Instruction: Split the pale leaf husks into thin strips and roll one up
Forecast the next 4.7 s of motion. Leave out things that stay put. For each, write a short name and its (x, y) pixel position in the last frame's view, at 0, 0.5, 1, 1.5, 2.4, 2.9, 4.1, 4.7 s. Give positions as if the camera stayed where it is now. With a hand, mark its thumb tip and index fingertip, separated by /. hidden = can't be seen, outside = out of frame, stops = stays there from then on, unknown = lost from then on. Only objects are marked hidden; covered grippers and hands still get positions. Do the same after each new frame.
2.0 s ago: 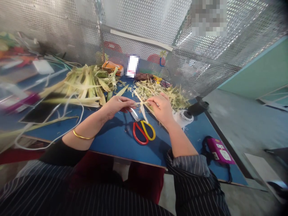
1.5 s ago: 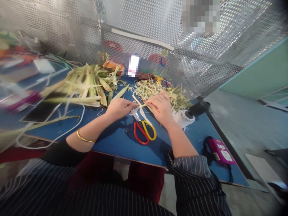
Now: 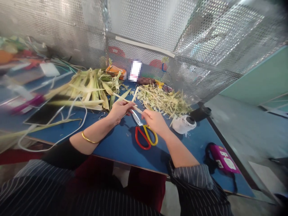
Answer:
knotted pale husk strips: (133, 105) (137, 108) (142, 119) (136, 110) (136, 108) (142, 111) (141, 113) (140, 110)
left hand: (136, 103)/(135, 106) (140, 108)/(139, 111) (140, 125)/(138, 131) (139, 110)/(140, 113) (140, 111)/(140, 111) (143, 112)/(143, 116) (144, 116)/(143, 118) (144, 113)/(142, 114)
right hand: (142, 113)/(143, 120) (155, 104)/(153, 104) (140, 113)/(142, 117) (142, 113)/(141, 115) (134, 121)/(131, 121) (145, 109)/(147, 115) (146, 109)/(146, 111) (144, 110)/(145, 110)

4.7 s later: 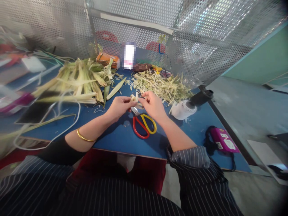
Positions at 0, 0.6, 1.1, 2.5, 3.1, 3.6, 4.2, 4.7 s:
knotted pale husk strips: (136, 100) (136, 99) (136, 101) (139, 114) (135, 104) (132, 100) (132, 98) (132, 98)
left hand: (139, 103)/(138, 103) (138, 102)/(135, 101) (137, 103)/(134, 103) (144, 116)/(139, 119) (140, 105)/(138, 109) (137, 100)/(135, 105) (138, 101)/(132, 106) (136, 97)/(136, 101)
right hand: (139, 99)/(141, 99) (140, 97)/(141, 98) (140, 104)/(139, 106) (141, 97)/(142, 101) (142, 95)/(143, 101) (137, 103)/(134, 101) (130, 109)/(133, 111) (129, 113)/(130, 115)

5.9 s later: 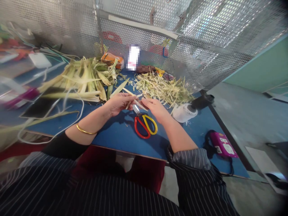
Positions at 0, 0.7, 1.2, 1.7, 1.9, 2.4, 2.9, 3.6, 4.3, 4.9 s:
knotted pale husk strips: (135, 100) (139, 109) (140, 111) (137, 104) (135, 97) (135, 97) (135, 97) (136, 101) (137, 102) (138, 109)
left hand: (138, 96)/(135, 100) (142, 108)/(141, 111) (146, 112)/(141, 118) (141, 101)/(142, 107) (139, 97)/(139, 99) (139, 99)/(139, 97) (137, 97)/(136, 96) (140, 101)/(139, 103) (140, 98)/(136, 105) (144, 112)/(140, 116)
right hand: (141, 99)/(139, 105) (143, 99)/(145, 103) (137, 103)/(140, 107) (147, 96)/(146, 98) (140, 101)/(141, 104) (138, 105)/(138, 109) (136, 107)/(136, 110) (137, 104)/(138, 109) (140, 100)/(140, 102) (138, 102)/(138, 103)

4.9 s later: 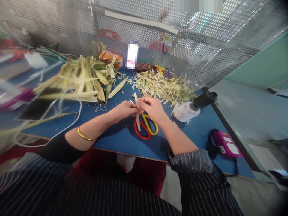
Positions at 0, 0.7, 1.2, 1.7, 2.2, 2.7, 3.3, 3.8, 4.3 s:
knotted pale husk strips: (137, 109) (141, 110) (136, 98) (134, 101) (133, 97) (133, 100) (138, 107) (136, 99) (135, 100)
left hand: (144, 112)/(140, 116) (145, 114)/(142, 119) (137, 98)/(138, 100) (134, 100)/(136, 100) (132, 93)/(136, 98) (136, 98)/(135, 100) (142, 107)/(141, 110) (139, 102)/(138, 99) (137, 101)/(136, 98)
right hand: (138, 102)/(138, 103) (140, 100)/(142, 104) (138, 101)/(135, 102) (137, 103)/(136, 107) (137, 103)/(137, 99) (138, 104)/(135, 106) (141, 101)/(142, 106) (145, 99)/(147, 100) (134, 109)/(139, 116)

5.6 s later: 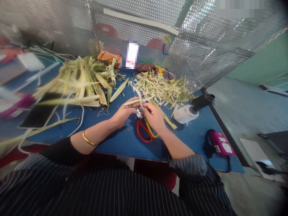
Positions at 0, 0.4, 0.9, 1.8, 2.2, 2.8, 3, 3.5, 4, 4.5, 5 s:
knotted pale husk strips: (140, 101) (140, 102) (139, 107) (139, 115) (142, 116) (139, 108) (139, 108) (138, 106) (141, 109) (136, 106) (140, 109)
left hand: (139, 112)/(142, 99) (138, 100)/(142, 98) (140, 104)/(139, 103) (143, 114)/(142, 118) (144, 120)/(143, 124) (140, 108)/(140, 112) (140, 110)/(141, 111) (140, 107)/(139, 108) (142, 110)/(143, 109) (139, 105)/(138, 106) (143, 112)/(142, 110)
right hand: (142, 107)/(140, 109) (148, 106)/(144, 106) (151, 105)/(145, 106) (142, 109)/(142, 111) (142, 108)/(145, 113) (144, 110)/(142, 110) (142, 110)/(140, 112) (136, 116)/(133, 117) (143, 108)/(144, 112) (139, 112)/(138, 109) (143, 108)/(143, 110)

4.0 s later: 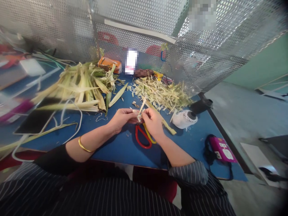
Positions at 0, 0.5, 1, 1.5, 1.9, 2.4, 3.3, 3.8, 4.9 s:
knotted pale husk strips: (140, 114) (135, 111) (139, 114) (138, 112) (136, 110) (136, 109) (139, 112) (139, 112) (140, 121)
left hand: (141, 115)/(142, 114) (138, 111)/(137, 111) (141, 117)/(141, 115) (141, 115)/(140, 114) (139, 111)/(138, 110) (138, 110)/(137, 108) (140, 115)/(136, 113) (140, 115)/(136, 113) (140, 123)/(140, 123)
right hand: (142, 113)/(143, 117) (138, 117)/(137, 114) (142, 113)/(142, 115) (144, 111)/(145, 110) (139, 116)/(139, 118) (144, 110)/(142, 110) (142, 112)/(142, 114) (142, 113)/(142, 114) (141, 115)/(141, 118)

